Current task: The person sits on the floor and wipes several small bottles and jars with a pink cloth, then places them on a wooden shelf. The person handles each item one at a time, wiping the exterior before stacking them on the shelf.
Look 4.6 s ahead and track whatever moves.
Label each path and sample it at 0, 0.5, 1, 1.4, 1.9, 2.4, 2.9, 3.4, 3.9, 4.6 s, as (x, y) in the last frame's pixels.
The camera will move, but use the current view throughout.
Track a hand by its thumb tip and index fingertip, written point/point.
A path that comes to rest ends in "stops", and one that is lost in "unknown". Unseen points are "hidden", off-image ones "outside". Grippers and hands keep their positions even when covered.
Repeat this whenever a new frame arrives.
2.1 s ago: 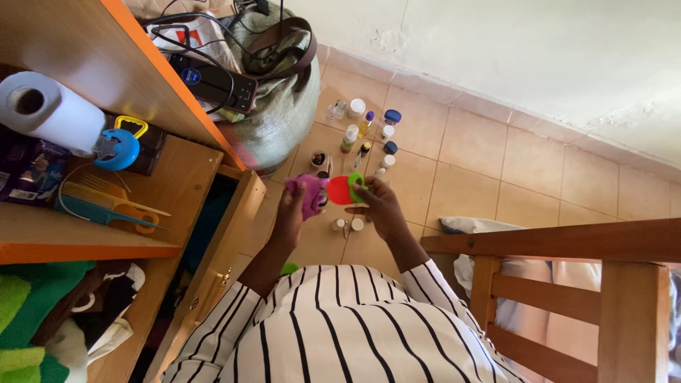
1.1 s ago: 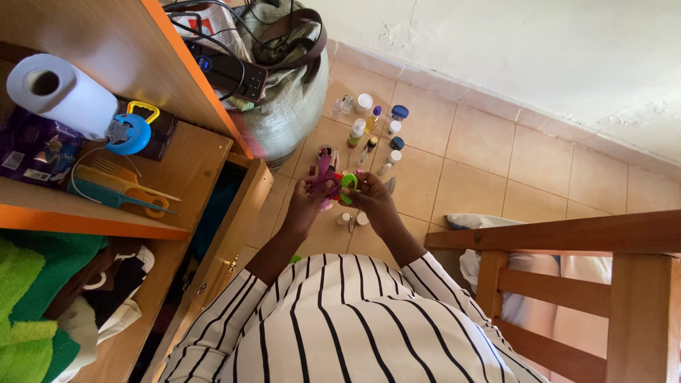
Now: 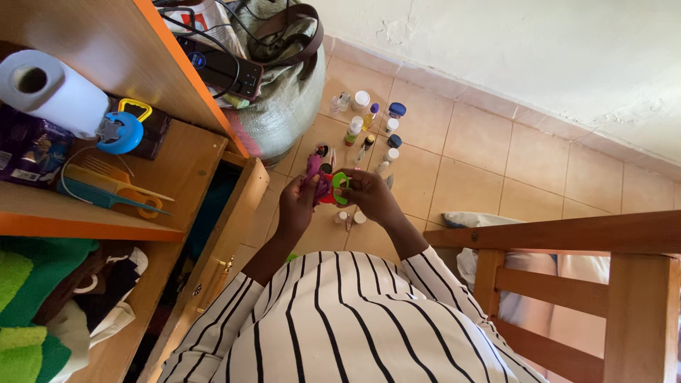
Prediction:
pink cloth: (316, 177) (305, 161) (344, 180) (339, 179) (349, 191) (339, 191) (338, 197) (344, 200) (340, 202) (322, 192)
red and green strawberry-shaped toy: (335, 189) (335, 195) (344, 198) (343, 194) (351, 183) (343, 179) (337, 180) (340, 183) (338, 184) (342, 188)
left hand: (317, 179)/(323, 184) (317, 169)/(311, 157) (336, 192)/(339, 171) (324, 190)/(331, 173) (337, 194)/(342, 182) (335, 190)/(333, 177) (332, 191)/(324, 185) (341, 195)/(332, 191) (336, 194)/(330, 188) (315, 188)/(314, 179)
right hand: (339, 189)/(334, 173) (336, 190)/(332, 185) (352, 177)/(340, 177) (361, 166)/(331, 166) (360, 166)/(333, 167) (351, 171)/(339, 172) (347, 177)/(336, 174) (351, 173)/(333, 179) (345, 171)/(328, 185) (355, 175)/(337, 175)

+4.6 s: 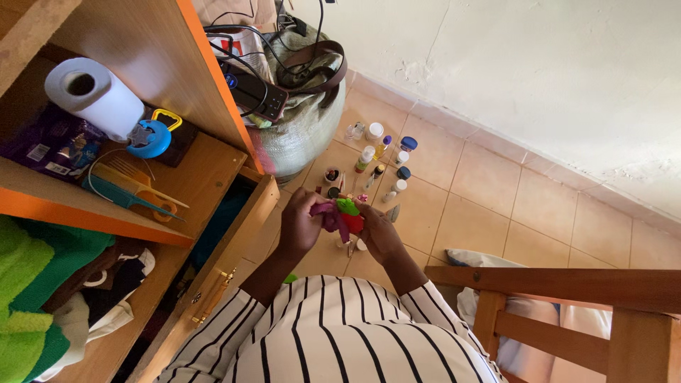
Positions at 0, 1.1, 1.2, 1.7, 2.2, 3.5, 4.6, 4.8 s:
pink cloth: (331, 217) (343, 233) (342, 230) (332, 229) (335, 230) (333, 228) (303, 206) (304, 217)
red and green strawberry-shaped toy: (350, 215) (344, 214) (343, 212) (346, 221) (345, 222) (352, 221) (332, 207) (324, 202)
left hand: (325, 212)/(324, 203) (338, 224)/(337, 216) (335, 221)/(335, 214) (321, 218)/(326, 212) (326, 221)/(328, 215) (330, 219)/(329, 211) (318, 211)/(315, 197) (306, 215)/(300, 200)
right hand: (364, 204)/(346, 202) (354, 205)/(336, 217) (353, 205)/(335, 215) (353, 208)/(335, 216) (355, 210)/(337, 219) (366, 209)/(347, 210) (328, 199)/(338, 188) (326, 187)/(328, 180)

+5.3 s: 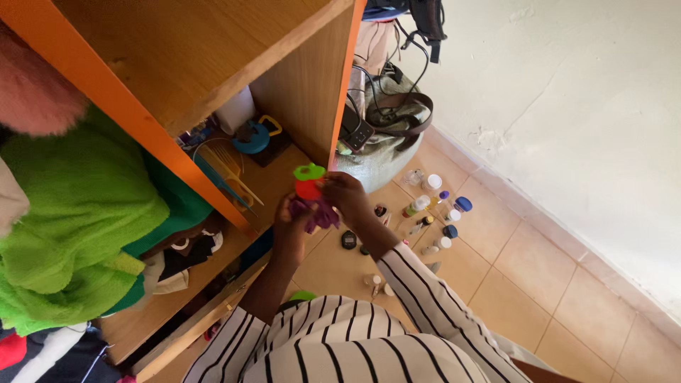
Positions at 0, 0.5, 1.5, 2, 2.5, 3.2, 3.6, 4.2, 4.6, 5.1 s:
pink cloth: (319, 215) (275, 181) (272, 193) (330, 230) (366, 282) (368, 293) (361, 290) (361, 266) (359, 265) (378, 277)
red and green strawberry-shaped toy: (310, 182) (265, 136) stops
black round compact case: (349, 240) (349, 240) (349, 240) (349, 240) (349, 240) (349, 240) (349, 240) (349, 240) (364, 237) (359, 272)
left hand: (314, 204)/(306, 191) (280, 184)/(264, 165) (277, 195)/(266, 184) (334, 230)/(331, 225) (361, 282)/(361, 275) (366, 288)/(364, 286) (354, 285)/(355, 289) (362, 251)/(357, 240) (370, 238)/(376, 226) (368, 264)/(368, 258)
right hand: (325, 185)/(324, 177) (282, 147)/(277, 145) (270, 149)/(264, 147) (342, 221)/(340, 214) (371, 276)/(375, 274) (371, 290)/(375, 292) (365, 283)/(369, 286) (364, 259)/(367, 265) (367, 259)/(367, 262) (353, 269)/(357, 270)

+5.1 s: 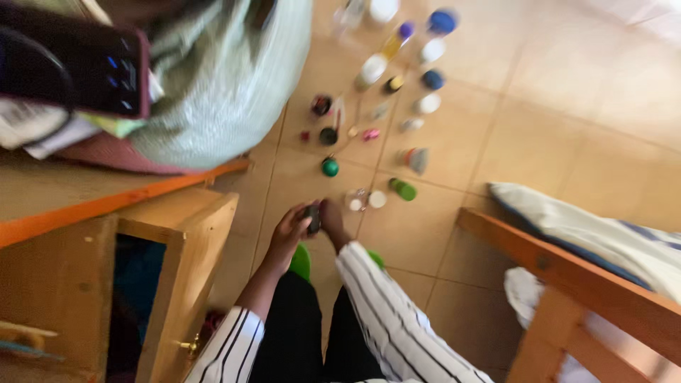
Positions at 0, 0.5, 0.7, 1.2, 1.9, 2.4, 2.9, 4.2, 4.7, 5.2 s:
pink cloth: (340, 208) (371, 237) (396, 245) (254, 325) (222, 370) outside (240, 352) (235, 354) (242, 360) (271, 339)
black round compact case: (311, 218) (304, 293) (295, 369) outside outside outside outside outside outside outside
left hand: (307, 219)/(309, 204) (278, 263)/(312, 229) (269, 304)/(305, 245) (203, 302)/(270, 258) (178, 318)/(261, 267) (173, 301)/(254, 265) (203, 279)/(267, 265) (194, 292)/(266, 283) (230, 300)/(277, 269) (252, 292)/(292, 260)
right hand: (309, 207)/(316, 203) (376, 229)/(377, 225) (399, 254)/(407, 237) (273, 356)/(249, 336) (246, 382)/outside outside (253, 364)/(250, 366) (260, 368)/(252, 376) (255, 372)/(246, 376) (285, 353)/(281, 346)

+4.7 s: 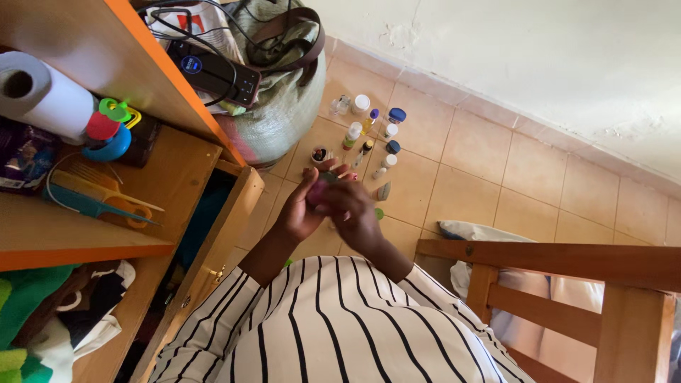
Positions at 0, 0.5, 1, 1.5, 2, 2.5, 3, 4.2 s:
pink cloth: (318, 193) (335, 179) (330, 185) (315, 202) (330, 192) (317, 190) (311, 197) (330, 187)
black round compact case: (322, 187) (324, 200) (313, 192) (311, 188) (315, 199) (315, 193) (315, 187) (317, 200)
left hand: (310, 173)/(332, 164) (318, 176)/(338, 167) (302, 170)/(325, 167) (297, 172)/(333, 164) (311, 176)/(325, 172) (306, 170)/(321, 180) (307, 171)/(320, 179) (309, 170)/(337, 160)
right hand: (321, 209)/(322, 197) (339, 192)/(341, 179) (331, 201)/(334, 189) (326, 211)/(324, 204) (329, 205)/(330, 198) (321, 209)/(323, 200) (321, 221)/(317, 205) (333, 199)/(331, 193)

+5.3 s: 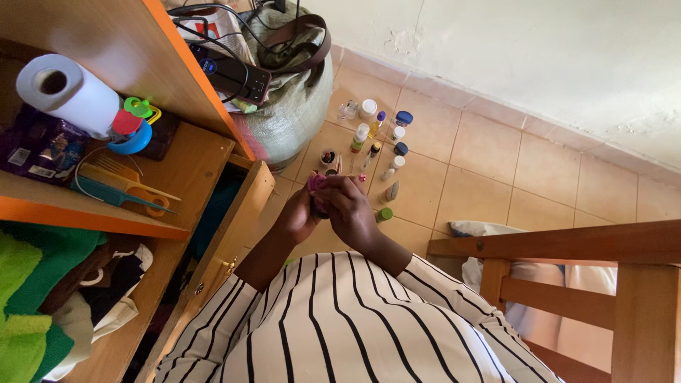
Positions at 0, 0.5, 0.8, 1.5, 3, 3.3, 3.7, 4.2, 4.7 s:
pink cloth: (317, 187) (331, 196) (331, 197) (325, 216) (232, 220) (227, 192) (222, 190) (233, 218) (302, 232)
black round compact case: (319, 205) (314, 197) (315, 188) (314, 183) (195, 162) (173, 149) (181, 147) (187, 153) (187, 153)
left hand: (310, 177)/(327, 183) (317, 186)/(324, 178) (313, 179)/(319, 174) (313, 183)/(333, 182) (193, 179)/(192, 175) (178, 165)/(166, 165) (179, 161)/(173, 156) (203, 184)/(209, 181) (297, 198)/(299, 194)
right hand: (324, 203)/(317, 192) (330, 194)/(334, 183) (334, 195)/(340, 185) (324, 208)/(334, 196) (220, 163)/(223, 148) (199, 161)/(195, 146) (198, 145)/(203, 134) (217, 167)/(222, 151) (307, 212)/(295, 219)

